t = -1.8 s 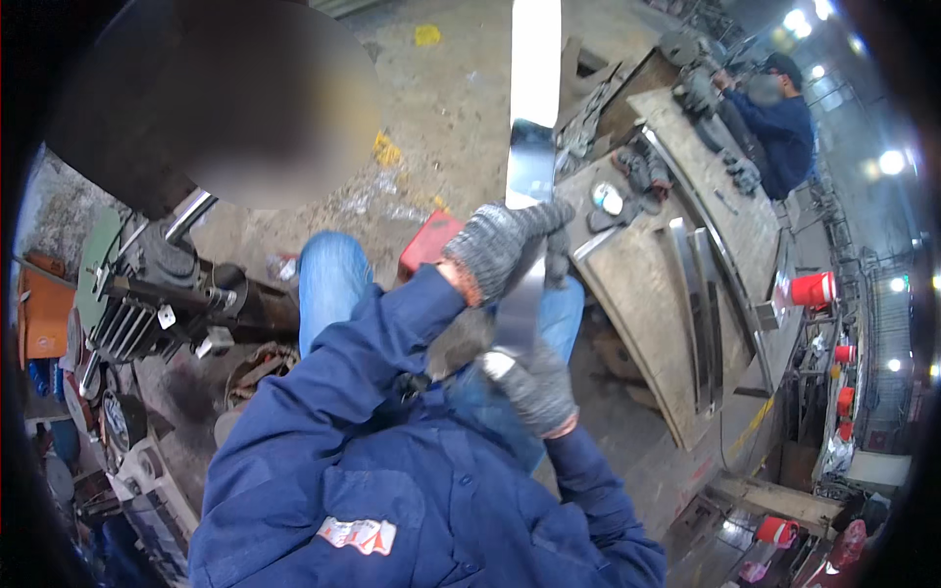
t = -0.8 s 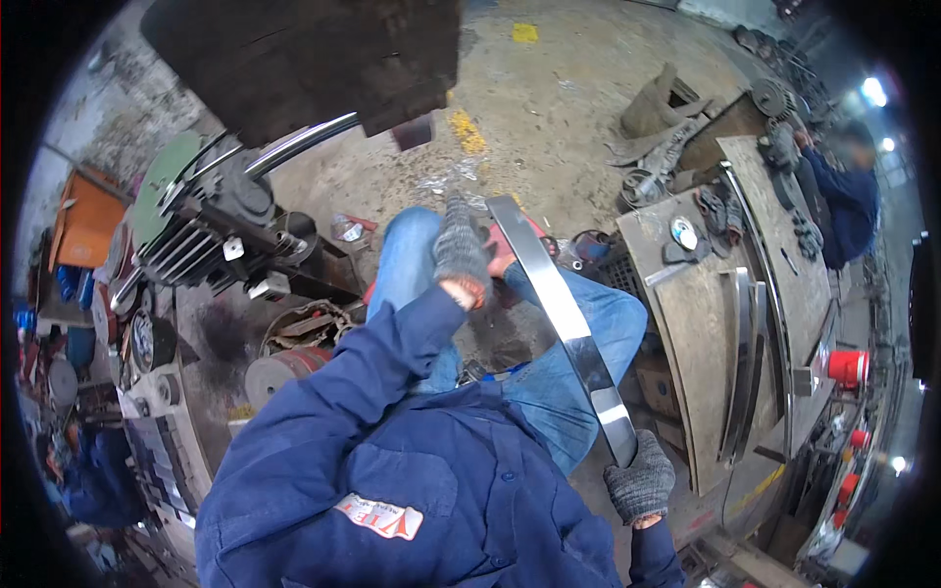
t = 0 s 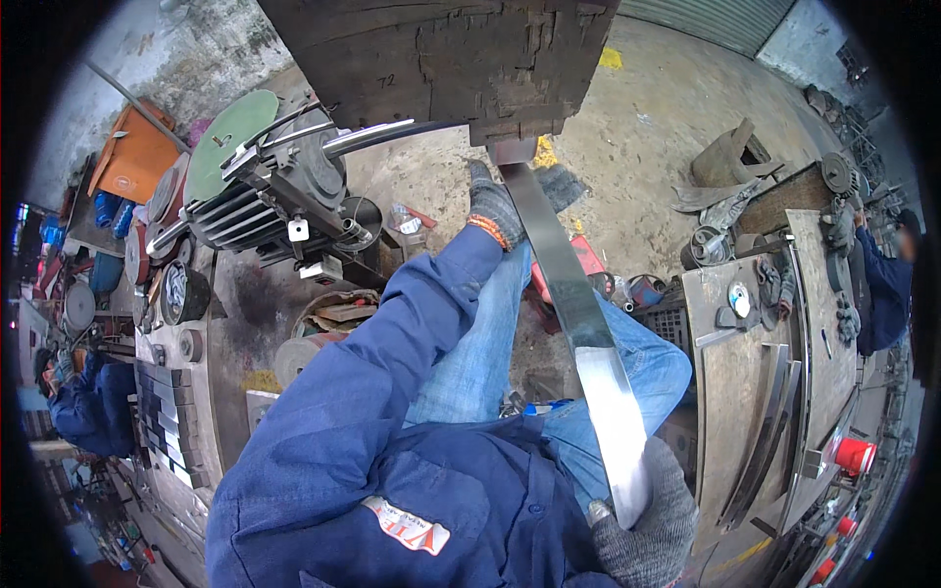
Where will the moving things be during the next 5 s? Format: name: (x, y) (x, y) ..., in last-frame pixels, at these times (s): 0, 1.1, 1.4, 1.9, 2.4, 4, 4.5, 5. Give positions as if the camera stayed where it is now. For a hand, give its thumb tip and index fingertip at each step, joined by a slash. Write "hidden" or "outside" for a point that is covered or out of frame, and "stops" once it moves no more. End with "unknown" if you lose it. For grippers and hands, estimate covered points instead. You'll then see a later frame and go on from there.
long polished steel strip: (584, 326) (559, 257) (546, 226) (531, 205) (580, 326) (533, 203) (554, 256) (589, 325)
right hand: (605, 504)/(652, 444) (576, 373)/(587, 328) (564, 329)/(571, 288) (544, 288)/(557, 255) (591, 507)/(615, 472) (558, 302)/(563, 263) (578, 380)/(591, 341) (599, 505)/(629, 466)

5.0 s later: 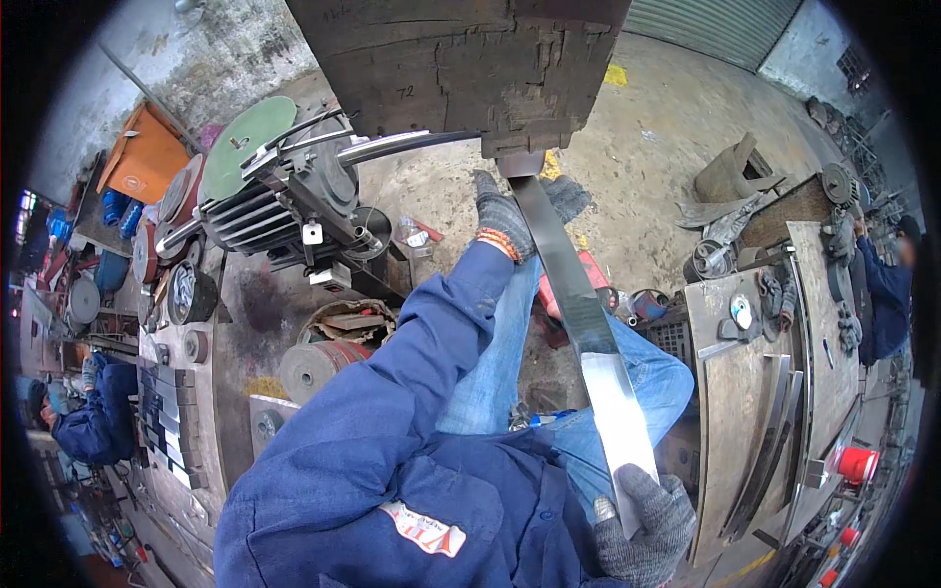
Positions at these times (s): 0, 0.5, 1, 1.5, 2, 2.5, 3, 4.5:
long polished steel strip: (588, 331) (578, 294) (560, 262) (544, 232) (557, 243) (613, 388) (607, 375) (732, 405)
left hand: (477, 174)/(549, 171) (472, 172)/(545, 167) (469, 173)/(546, 166) (469, 172)/(543, 164) (465, 176)/(539, 172) (552, 240)/(626, 263) (567, 253)/(644, 285) (551, 297)/(547, 304)
right hand: (601, 508)/(631, 468) (601, 444)/(617, 407) (578, 370)/(587, 329) (564, 317)/(569, 282) (564, 326)/(576, 289) (630, 533)/(661, 504) (628, 517)/(658, 490) (743, 461)/(764, 458)

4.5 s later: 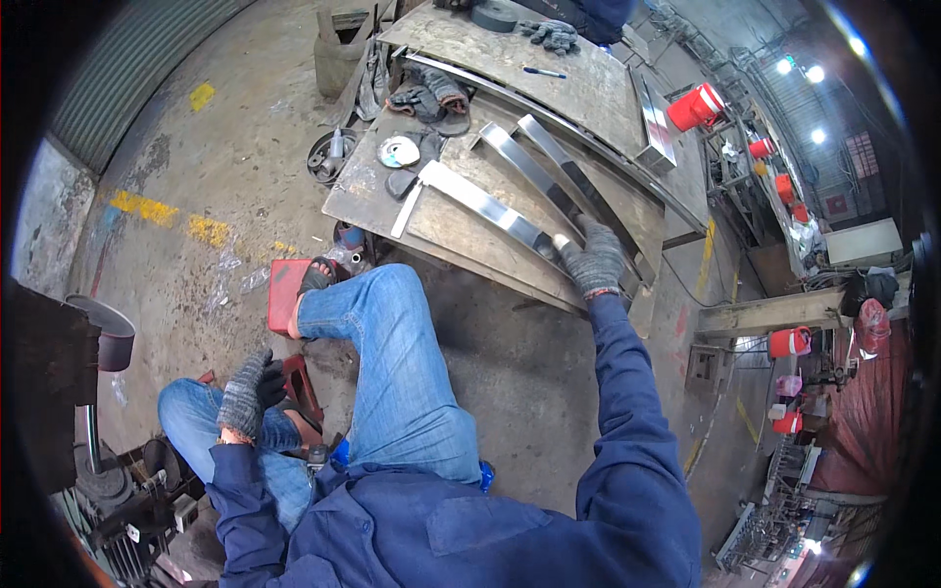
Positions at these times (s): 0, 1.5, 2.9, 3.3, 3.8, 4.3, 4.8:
long polished steel strip: (500, 215) (526, 211) stops
long polished steel strip: (547, 184) (275, 225) (255, 382) stops
left hand: (256, 359)/(269, 357) (189, 503)/(126, 387) (167, 340)/(171, 324) (176, 332)/(175, 318) (170, 333)/(173, 321) (166, 324)/(171, 319) (173, 338)/(174, 317)
right hand: (561, 245)/(580, 218) (279, 301)/(271, 269) (207, 383)/(195, 361) (211, 373)/(198, 361) (196, 341)/(189, 369) (222, 369)/(214, 366) (201, 367)/(195, 359)

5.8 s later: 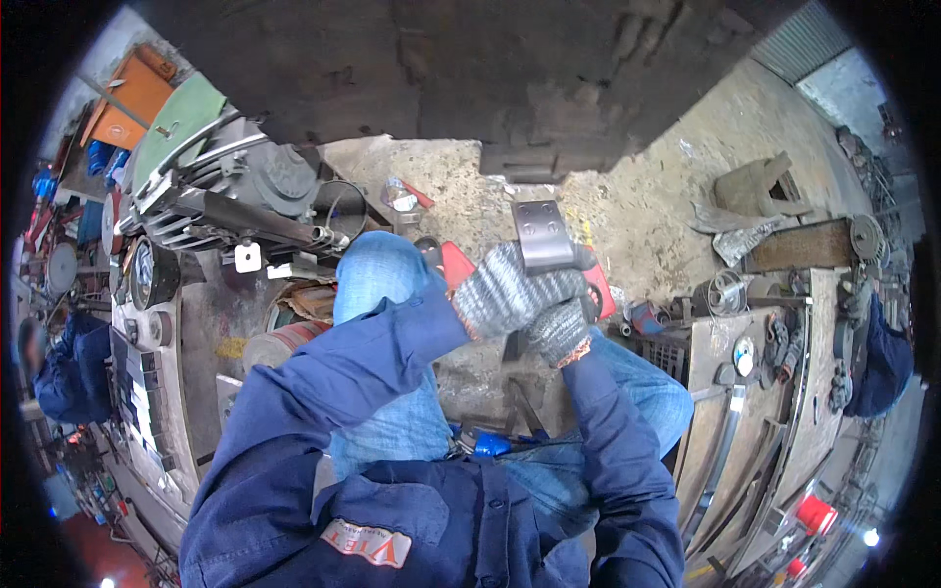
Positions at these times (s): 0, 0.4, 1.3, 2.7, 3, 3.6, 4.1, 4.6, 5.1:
long polished steel strip: (523, 335) (556, 321) (520, 311) outside outside (601, 435) (591, 406) (588, 388) (577, 340)
left hand: (580, 291)/(585, 269) (581, 339)/(595, 313) (568, 219)/(576, 212) unknown
right hand: (567, 283)/(538, 265) (556, 303)/(525, 283) (503, 263)/(495, 243) (646, 489)/(666, 465) outside/(588, 586) outside/(595, 563) (606, 587)/(591, 555) (588, 586)/(580, 558) (581, 504)/(578, 466)

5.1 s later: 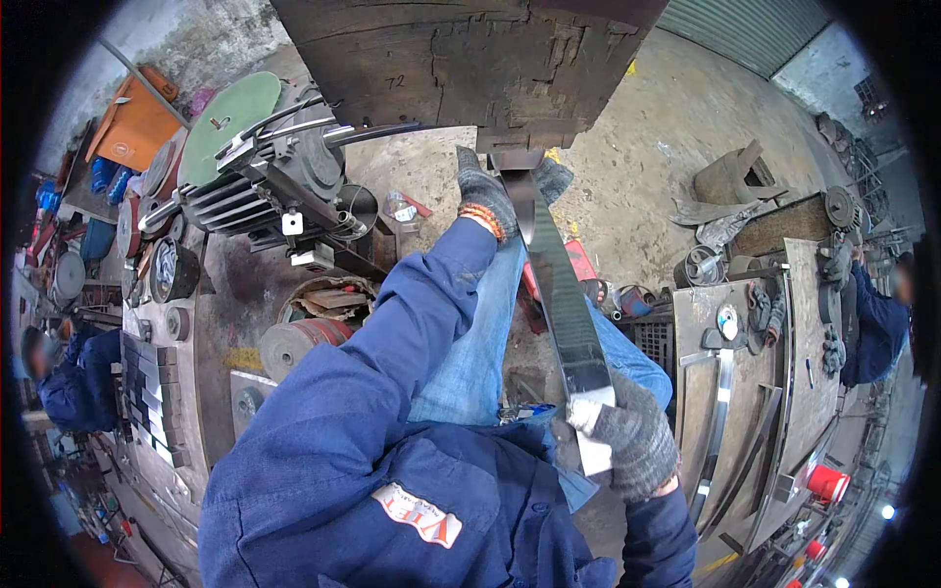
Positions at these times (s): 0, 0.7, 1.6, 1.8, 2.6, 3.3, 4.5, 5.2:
long polished steel strip: (560, 287) (542, 232) (564, 333) (560, 314) (545, 257) (568, 336) (548, 264) (560, 285)
right hand: (578, 408)/(572, 388) (555, 340)/(552, 311) (579, 496)/(581, 461) (575, 467)/(577, 437) (561, 350)/(558, 328) (583, 494)/(580, 469) (565, 369)/(561, 345) (570, 378)/(576, 350)

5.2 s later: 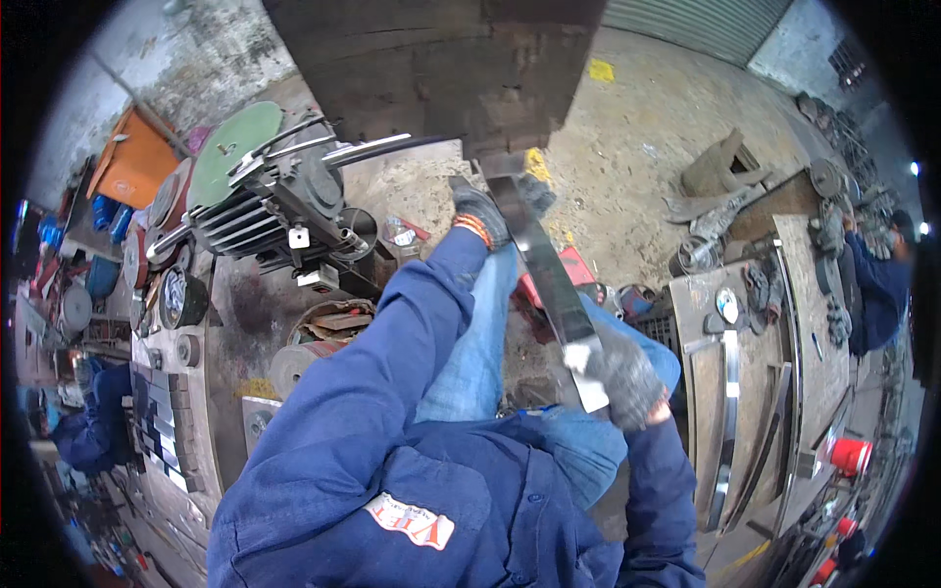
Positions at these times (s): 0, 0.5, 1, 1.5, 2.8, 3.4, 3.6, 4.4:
long polished steel strip: (547, 279) (608, 393) (615, 409) (819, 464) (632, 383) (589, 327) (576, 321) (561, 314)
left hand: (442, 170)/(500, 169) (537, 238)/(607, 255) (584, 262)/(630, 292) (615, 295)/(616, 291) (544, 211)/(558, 209) (500, 189)/(530, 191) (467, 191)/(526, 189) (440, 172)/(514, 161)
right hand: (567, 365)/(570, 336) (613, 539)/(610, 525) (606, 499)/(595, 484) (859, 448)/(863, 407) (669, 443)/(645, 395) (619, 416)/(589, 372) (607, 436)/(592, 408) (594, 453)/(588, 413)

